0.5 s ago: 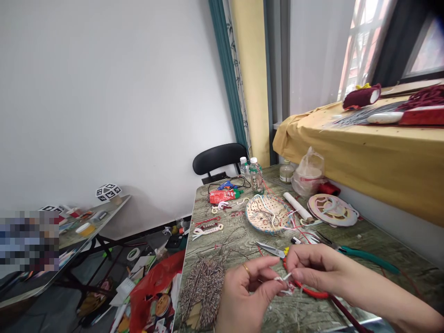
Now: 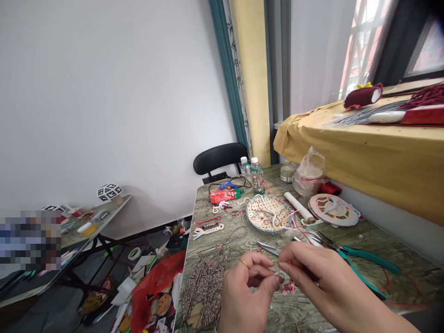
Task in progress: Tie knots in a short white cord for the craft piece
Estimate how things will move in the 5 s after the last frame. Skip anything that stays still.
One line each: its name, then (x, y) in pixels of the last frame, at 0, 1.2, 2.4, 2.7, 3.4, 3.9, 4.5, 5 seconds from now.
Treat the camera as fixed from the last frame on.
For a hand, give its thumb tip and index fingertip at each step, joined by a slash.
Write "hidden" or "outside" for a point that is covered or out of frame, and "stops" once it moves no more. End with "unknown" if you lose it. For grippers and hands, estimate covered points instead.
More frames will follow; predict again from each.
short white cord: (278, 274) (286, 293) (284, 283) (284, 283) (292, 284) (287, 291) (288, 279) (291, 298)
left hand: (277, 277)/(272, 268) (305, 319)/(284, 281) (290, 283)/(282, 282) (283, 282)/(285, 285) (274, 276)/(288, 272) (280, 281)/(292, 281) (288, 289)/(283, 286) (279, 286)/(292, 286)
right hand: (281, 261)/(286, 279) (281, 283)/(295, 291) (283, 289)/(293, 293) (284, 288)/(291, 298) (291, 269)/(286, 281) (277, 278)/(280, 286) (307, 245)/(296, 241) (289, 296)/(288, 305)

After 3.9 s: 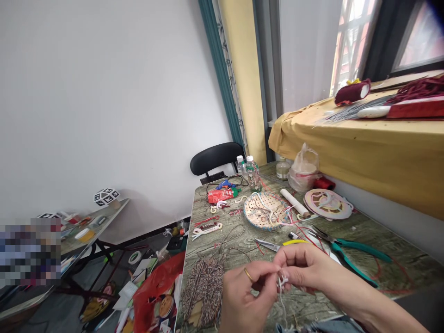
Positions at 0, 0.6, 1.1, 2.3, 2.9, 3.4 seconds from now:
short white cord: (281, 284) (282, 273) (283, 290) (275, 269) (277, 271) (281, 277)
left hand: (274, 274)/(285, 274) (281, 282)/(276, 279) (273, 279)/(284, 279) (270, 269)/(265, 263) (276, 261)/(275, 260) (278, 271)/(275, 270)
right hand: (271, 272)/(275, 279) (301, 239)/(291, 236) (281, 288)/(281, 297) (283, 273)/(280, 282) (280, 268)/(283, 280) (279, 261)/(279, 281)

